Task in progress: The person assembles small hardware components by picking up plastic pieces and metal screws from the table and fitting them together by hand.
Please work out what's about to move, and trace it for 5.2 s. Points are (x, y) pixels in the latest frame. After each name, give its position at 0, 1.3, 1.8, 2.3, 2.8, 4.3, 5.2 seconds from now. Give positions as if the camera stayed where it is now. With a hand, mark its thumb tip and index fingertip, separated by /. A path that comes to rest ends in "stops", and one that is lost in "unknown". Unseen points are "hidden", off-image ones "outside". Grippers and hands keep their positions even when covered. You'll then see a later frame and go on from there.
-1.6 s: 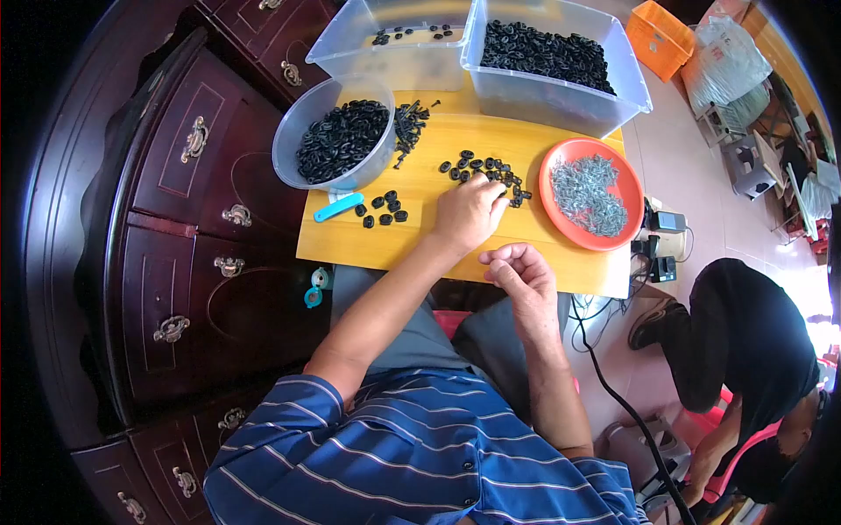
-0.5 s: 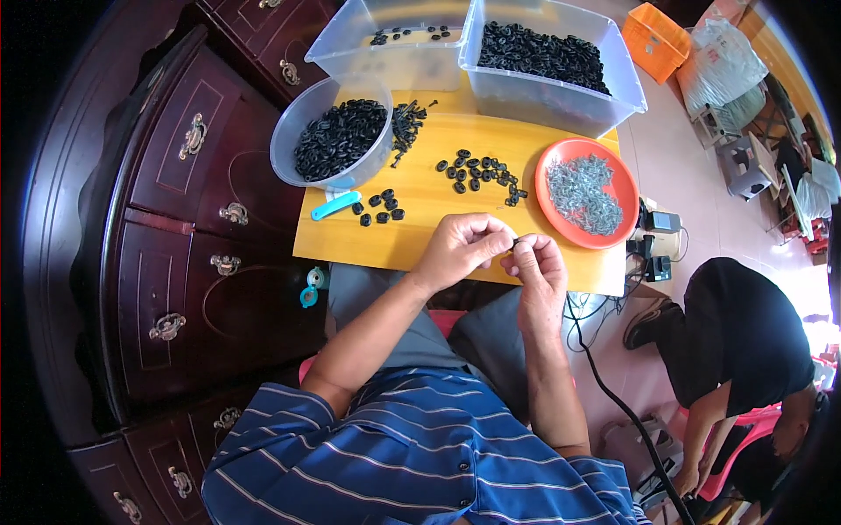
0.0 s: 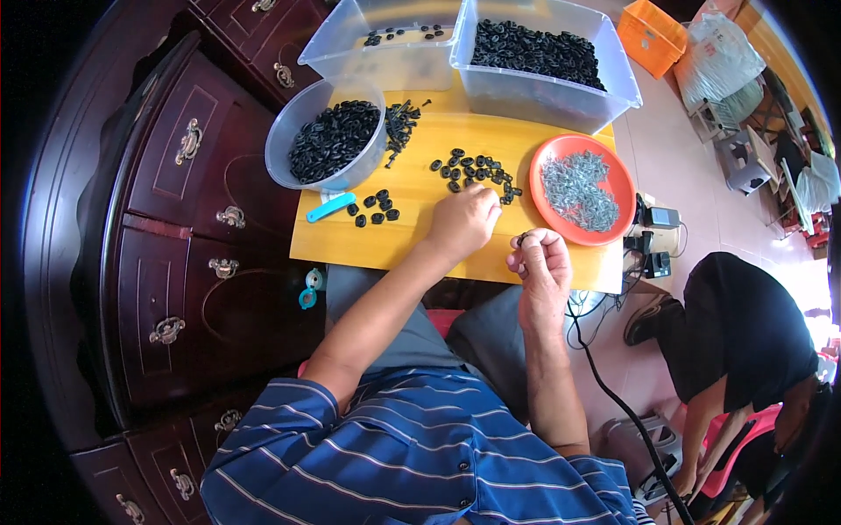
black plastic slotted base: (522, 239) (519, 239) (500, 244) (496, 246) (496, 247) (494, 249) (504, 244)
left hand: (499, 207)/(491, 208) (482, 218)/(476, 217) (479, 237)/(486, 226) (485, 239)/(489, 219) (486, 244)/(487, 219) (481, 243)/(488, 218) (450, 204)/(451, 191)
right hand: (532, 238)/(529, 238) (528, 239)/(526, 232) (507, 246)/(506, 234) (502, 250)/(503, 239) (501, 251)/(503, 240) (497, 252)/(498, 243) (508, 248)/(510, 238)

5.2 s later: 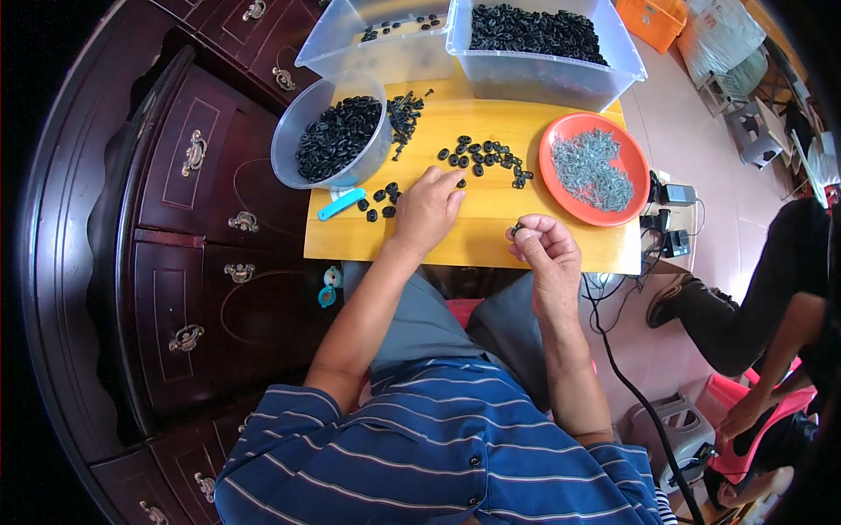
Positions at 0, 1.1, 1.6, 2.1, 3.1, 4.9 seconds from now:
black plastic slotted base: (516, 230) (515, 234) (511, 227) (508, 222) (516, 228) (496, 241)
black oval plastic cap: (461, 184) (458, 205) hidden hidden (480, 244) (492, 239)
left hand: (460, 192)/(460, 179) (461, 218)/(464, 195) (577, 404)/(596, 399) (583, 436)/(609, 434) (481, 258)/(485, 233) (490, 252)/(506, 228)
right hand: (521, 233)/(522, 223) (523, 235)/(524, 226) (516, 228)/(515, 220) (513, 223)/(511, 214) (523, 231)/(522, 222) (503, 239)/(495, 239)

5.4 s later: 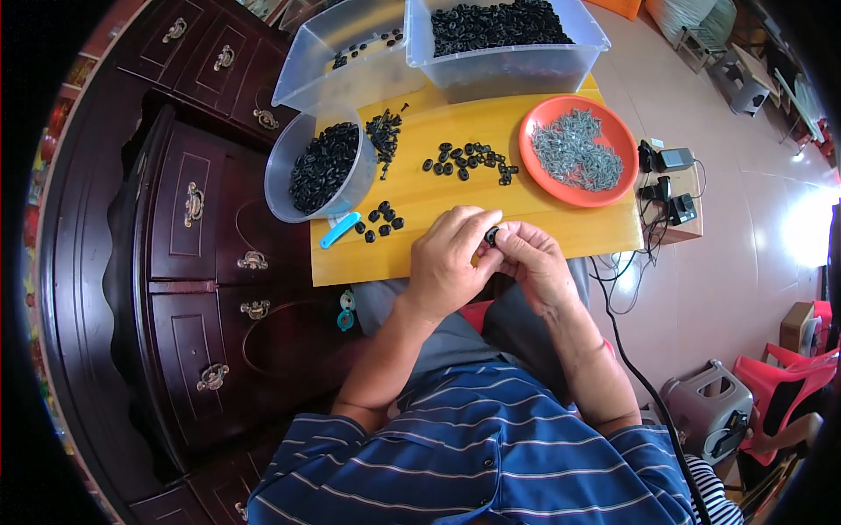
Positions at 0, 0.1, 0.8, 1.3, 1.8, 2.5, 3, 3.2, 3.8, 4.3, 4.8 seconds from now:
black plastic slotted base: (493, 236) (493, 237) (491, 239) (425, 208) (417, 206) stops
black oval plastic cap: (490, 236) (490, 237) (490, 239) (425, 208) (417, 206) stops
left hand: (494, 246)/(497, 211) (494, 246)/(496, 216) (497, 248)/(497, 227) (433, 213)/(425, 196) (507, 188)/(505, 167) (489, 180)/(489, 175) (513, 210)/(513, 210) (527, 171)/(527, 167) (564, 175)/(564, 174) (557, 162)/(556, 160) (493, 197)/(493, 196)
right hand: (503, 229)/(492, 238) (508, 227)/(496, 234) (508, 233)/(497, 238) (485, 248)/(482, 243) (488, 246)/(483, 239) (497, 237)/(495, 227) (519, 221)/(518, 213) (515, 224)/(510, 206) (516, 224)/(512, 212) (519, 220)/(515, 209) (522, 220)/(522, 209)

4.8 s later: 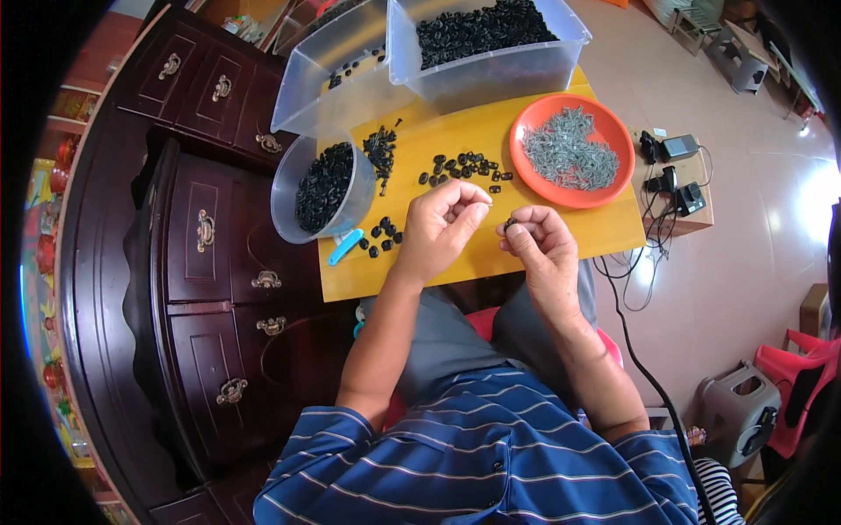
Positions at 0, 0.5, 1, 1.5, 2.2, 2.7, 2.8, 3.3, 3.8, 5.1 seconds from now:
black plastic slotted base: (510, 224) (500, 232) (500, 232) (496, 238) (503, 230) (501, 231) (501, 231) (507, 227) (506, 227) (519, 223)
black oval plastic cap: (456, 186) (456, 186) (456, 186) (456, 186) (456, 186) (457, 199) (459, 201) (477, 232) (482, 239) hidden
small silver metal screw: (491, 205) (492, 230) (494, 232) hidden hidden hidden hidden hidden hidden hidden
left hand: (483, 208)/(483, 206) (480, 229)/(480, 227) (485, 231)/(485, 229) (484, 235)/(482, 233) (463, 200)/(460, 180) (460, 203)/(453, 197) (460, 202)/(453, 198) (477, 232)/(479, 227) (486, 241)/(483, 231) (530, 289)/(534, 277)
right hand: (514, 228)/(515, 216) (505, 235)/(506, 223) (503, 237)/(505, 226) (499, 242)/(500, 234) (506, 235)/(508, 224) (505, 237)/(505, 225) (504, 237)/(505, 225) (512, 231)/(512, 220) (513, 231)/(512, 220) (523, 226)/(522, 217)

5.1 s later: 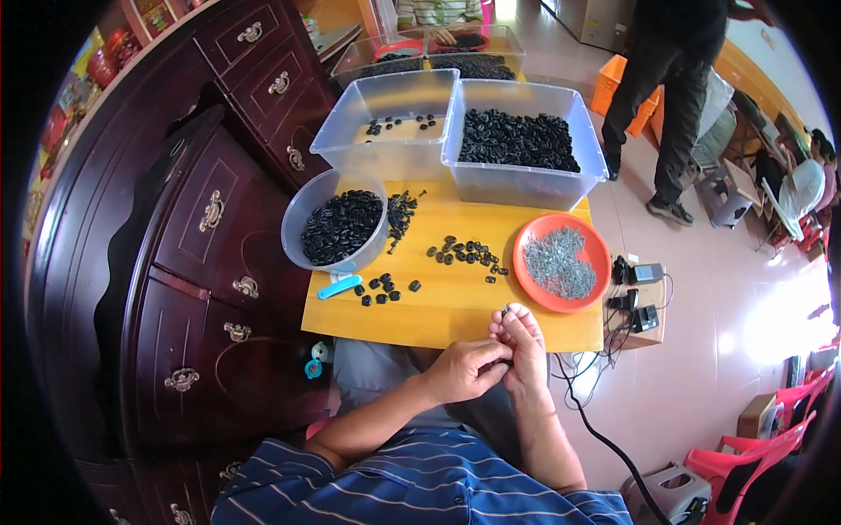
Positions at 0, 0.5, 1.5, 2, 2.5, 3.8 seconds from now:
black plastic slotted base: (506, 311) (501, 309) (485, 320) stops
black oval plastic cap: hidden (467, 311) (471, 318) (476, 320) (478, 323) (484, 323)
left hand: (505, 366)/(511, 357) (469, 324)/(473, 308) (475, 326)/(480, 308) (477, 329)/(484, 311) (480, 341)/(491, 314) (488, 330)/(490, 313)
right hand: (509, 315)/(509, 307) (507, 313)/(508, 306) (489, 325)/(491, 314) (488, 327)/(489, 316) (488, 323)/(478, 322) (500, 317)/(489, 323)

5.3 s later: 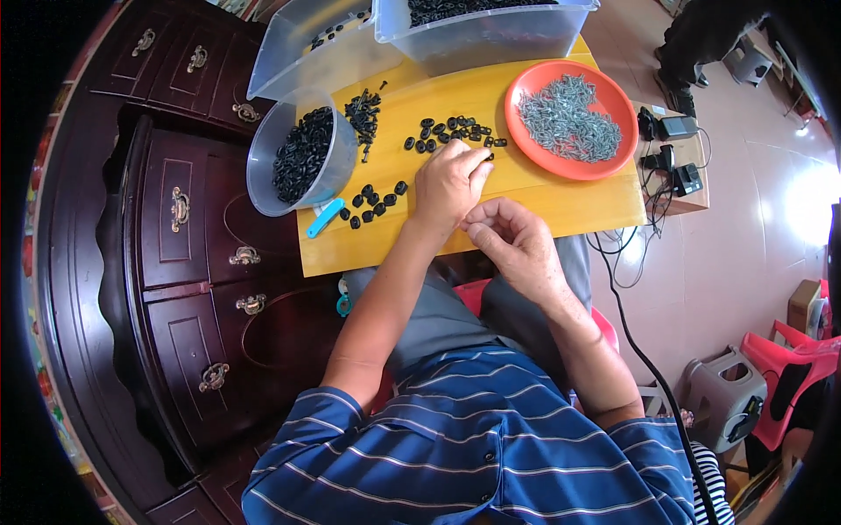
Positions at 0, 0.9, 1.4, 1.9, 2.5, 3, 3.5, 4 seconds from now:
black plastic slotted base: (489, 156) (497, 179) (503, 195) (506, 194) (503, 196) (503, 197) (521, 198) hidden
left hand: (488, 168)/(486, 151) (502, 193)/(504, 191) (536, 137)/(537, 128) (554, 128)/(553, 125) (551, 127)/(547, 126) (554, 129)/(552, 129) (514, 162)/(513, 166) (494, 198)/(498, 197)
right hand: (473, 227)/(471, 222) (519, 190)/(510, 193) (512, 196)/(505, 184) (513, 195)/(507, 184) (510, 197)/(503, 187) (510, 198)/(505, 188) (528, 196)/(518, 188) (513, 197)/(504, 202)

